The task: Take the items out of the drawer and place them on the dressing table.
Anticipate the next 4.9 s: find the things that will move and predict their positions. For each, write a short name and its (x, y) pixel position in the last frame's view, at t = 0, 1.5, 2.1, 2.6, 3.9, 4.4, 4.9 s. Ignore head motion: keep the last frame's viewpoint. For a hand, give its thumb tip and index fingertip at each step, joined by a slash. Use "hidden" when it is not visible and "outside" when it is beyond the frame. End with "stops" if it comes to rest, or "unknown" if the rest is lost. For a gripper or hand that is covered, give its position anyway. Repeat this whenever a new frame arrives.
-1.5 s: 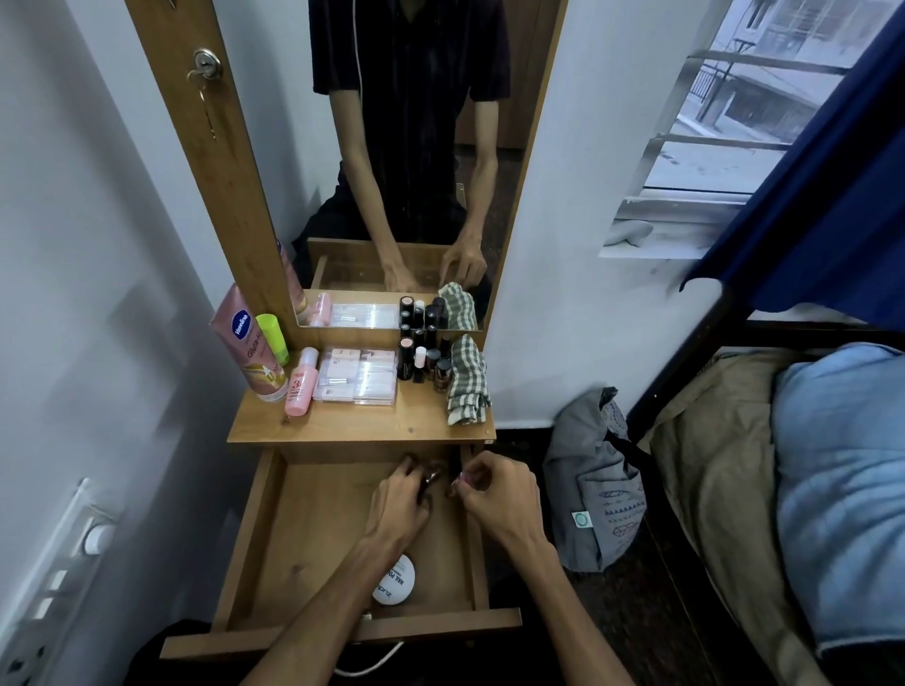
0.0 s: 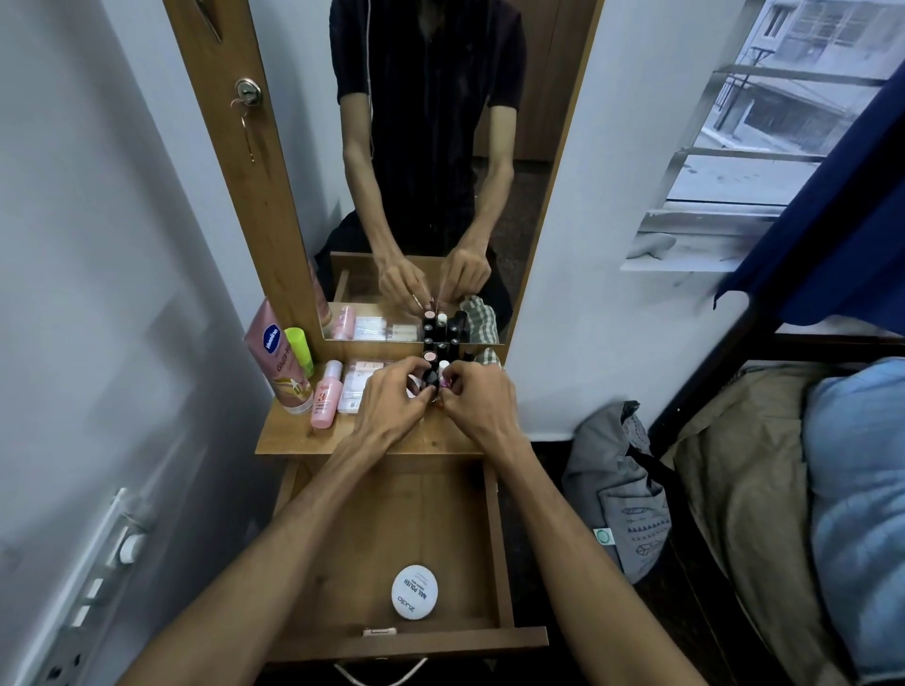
green checkered cloth: (488, 359) (488, 359) (488, 359) (488, 359) (489, 397) (499, 424) (503, 430)
round white jar: (414, 591) (414, 591) (414, 591) (414, 591) (414, 591) (422, 589) (422, 566)
small nail polish with black cap: hidden hidden (463, 485) (454, 439) (439, 401) stops
left hand: (432, 391)/(431, 368) (424, 466)/(426, 464) (459, 503)/(457, 486) (448, 471)/(446, 458) (431, 514)/(433, 507) (442, 611)/(409, 573) (439, 588)/(418, 538)
right hand: (443, 382)/(442, 383) (477, 485)/(479, 462) (476, 484)/(476, 482) (443, 441)/(449, 435) (491, 400)/(502, 406) (507, 415)/(508, 413) (505, 408)/(519, 403)

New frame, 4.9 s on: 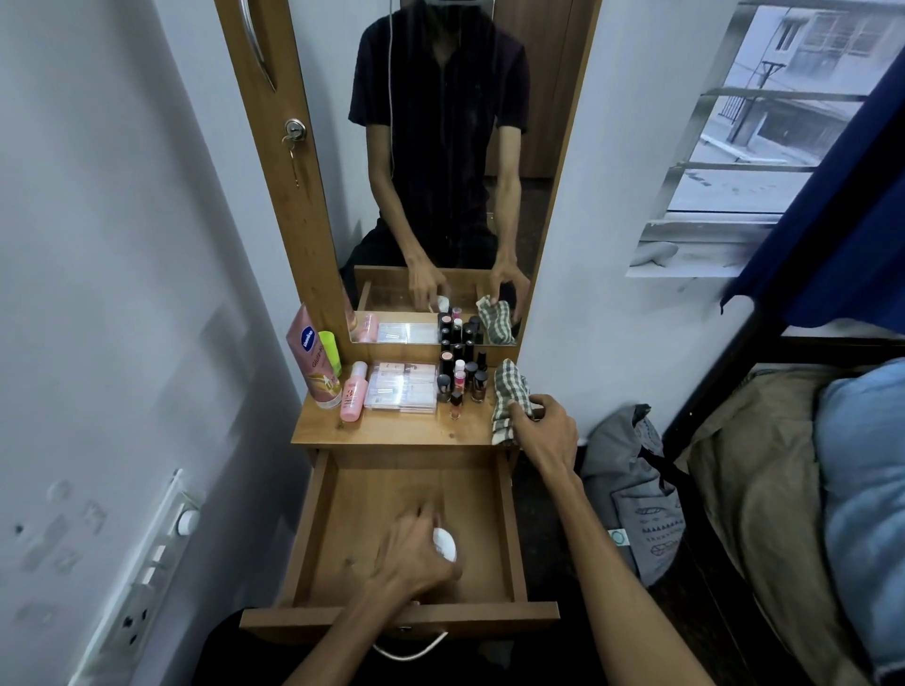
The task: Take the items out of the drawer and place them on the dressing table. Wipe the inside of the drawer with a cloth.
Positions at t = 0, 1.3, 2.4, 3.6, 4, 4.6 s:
green checkered cloth: (509, 400) (515, 447) (432, 482) (414, 525) (456, 588) (454, 487)
round white jar: (441, 546) (406, 422) stops
left hand: (457, 564)/(437, 521) (373, 471)/(377, 464) (307, 549)/(305, 542) (311, 540)/(304, 538) (316, 543)/(309, 540) (311, 529)/(312, 534)
right hand: (516, 401)/(529, 397) (528, 445)/(529, 450) (437, 495)/(440, 488) (390, 572)/(389, 563) (464, 582)/(451, 563) (459, 506)/(467, 492)

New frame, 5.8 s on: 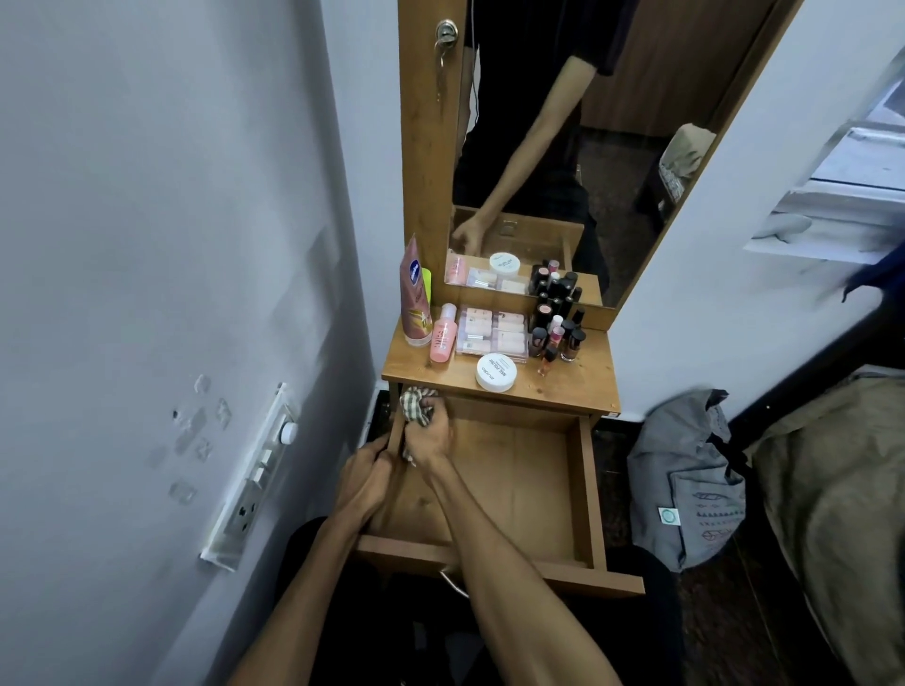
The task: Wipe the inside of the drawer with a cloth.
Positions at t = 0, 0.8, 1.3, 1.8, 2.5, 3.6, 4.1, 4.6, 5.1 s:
green checkered cloth: (417, 409) (506, 535) (472, 468) (465, 428) (559, 543) (432, 413) (374, 512) (452, 568) (636, 583)
left hand: (390, 447)/(405, 431) (386, 454)/(396, 441) (391, 452)/(398, 441) (397, 480)/(406, 426) (399, 479)/(408, 428) (370, 448)/(386, 427) (347, 436)/(367, 425) (399, 466)/(396, 434) (400, 468)/(396, 435)
right hand: (411, 426)/(413, 406) (487, 517)/(494, 535) (480, 471)/(484, 459) (492, 449)/(488, 438) (543, 518)/(563, 511) (442, 431)/(435, 400) (403, 526)/(368, 516) (469, 566)/(466, 576) (660, 578)/(649, 587)

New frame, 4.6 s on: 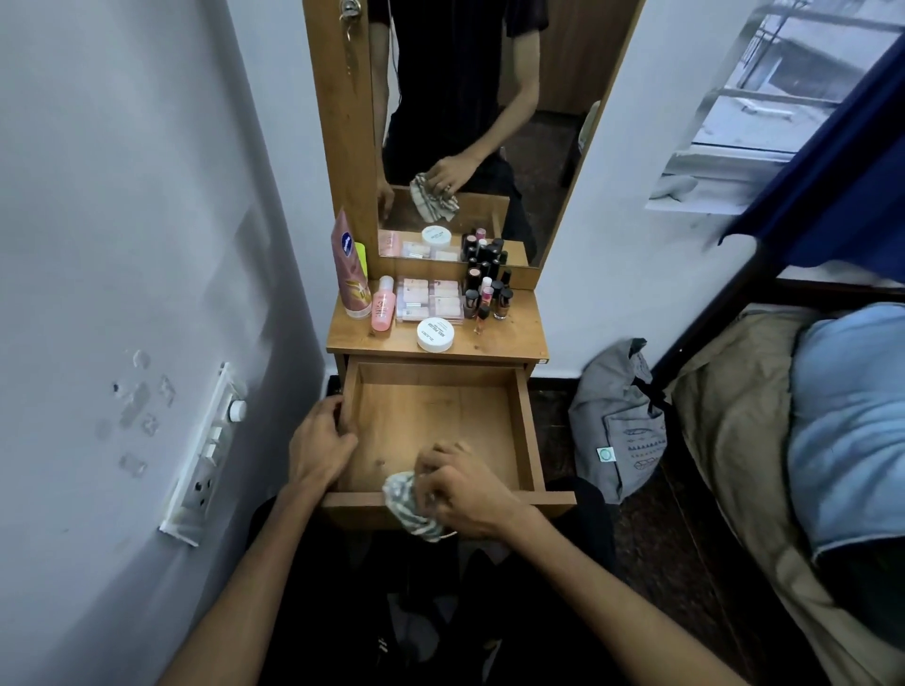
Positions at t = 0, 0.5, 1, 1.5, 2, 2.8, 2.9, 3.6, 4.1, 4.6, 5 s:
green checkered cloth: (409, 506) (568, 495) (503, 387) (544, 475) (350, 504) (555, 368) (577, 330) (529, 321) stops
left hand: (352, 429)/(347, 401) (354, 431)/(347, 402) (360, 435)/(356, 412) (359, 431)/(360, 414) (339, 437)/(356, 416) (349, 438)/(357, 433) (352, 436)/(357, 431) (356, 431)/(357, 417) stops
right hand: (425, 502)/(422, 511) (587, 487)/(580, 497) (522, 410)/(509, 388) (561, 497)/(546, 481) (351, 563)/(340, 513) (570, 357)/(567, 342) (588, 322)/(589, 307) (531, 311)/(529, 311) (528, 287)/(539, 294) (539, 288)/(544, 295) (549, 279)/(548, 278)

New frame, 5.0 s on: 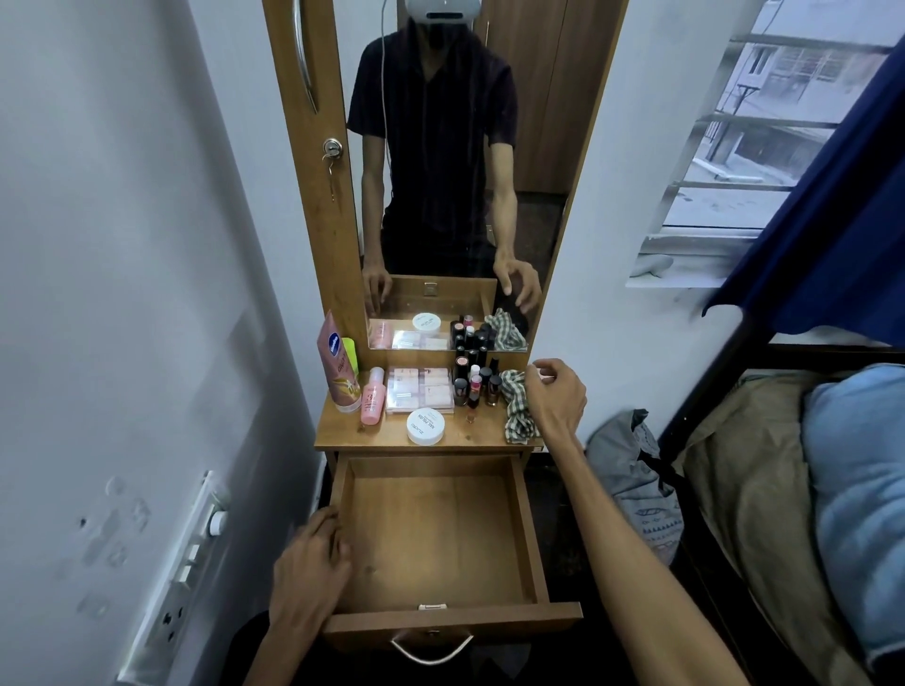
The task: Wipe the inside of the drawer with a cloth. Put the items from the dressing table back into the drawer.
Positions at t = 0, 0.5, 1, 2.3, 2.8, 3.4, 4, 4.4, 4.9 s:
pink Nivea lotion tube: (339, 362) (339, 362) (339, 362) (319, 372) (470, 514) (499, 578) (487, 492) (476, 492) (476, 531)
right hand: (533, 368)/(532, 366) (495, 368)/(491, 365) (437, 427)/(441, 411) (322, 382)/(336, 364) (466, 482)/(476, 496) (489, 526)/(490, 489) (484, 533)/(487, 500) (467, 523)/(479, 492) (411, 418)/(421, 394)

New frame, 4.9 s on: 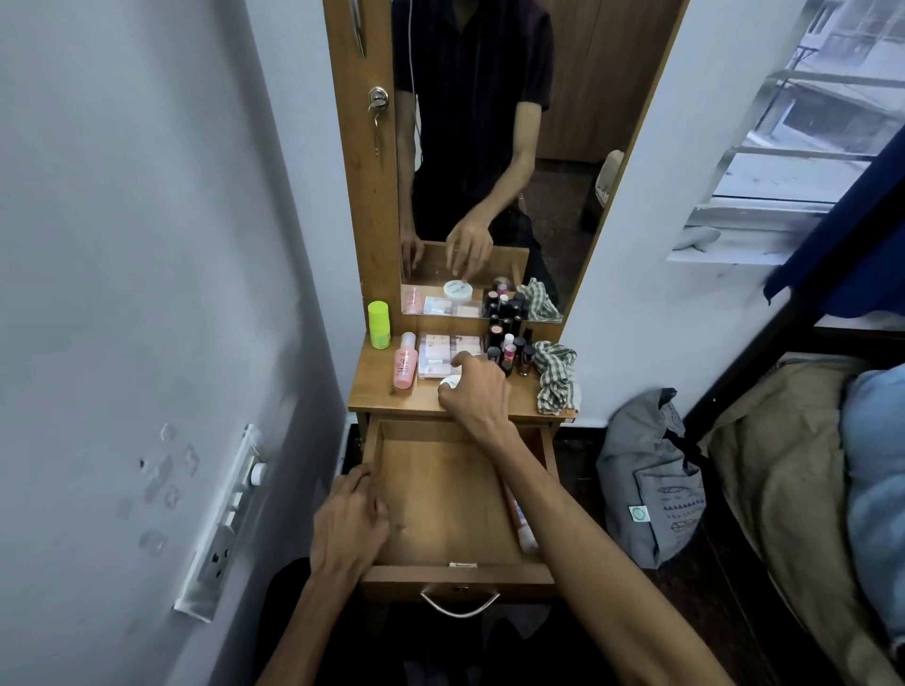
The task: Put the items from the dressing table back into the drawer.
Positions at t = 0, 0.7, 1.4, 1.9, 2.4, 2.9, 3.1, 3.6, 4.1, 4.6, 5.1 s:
round white jar: (450, 382) (450, 382) (450, 382) (450, 382) (450, 382) (450, 382) (450, 382) (450, 382) (450, 390) (482, 464) (507, 453)
small pink bottle: (404, 362) (402, 356) (404, 405) (520, 517) (509, 538) (503, 555) stops
right hand: (446, 384)/(455, 361) (393, 370)/(413, 363) (394, 402)/(418, 405) (518, 506)/(529, 508) (497, 517)/(534, 524) (499, 540)/(527, 523) (506, 540)/(529, 520) (508, 488)/(508, 486) (437, 398)/(470, 376) (463, 473)/(489, 448) (500, 466)/(515, 456)

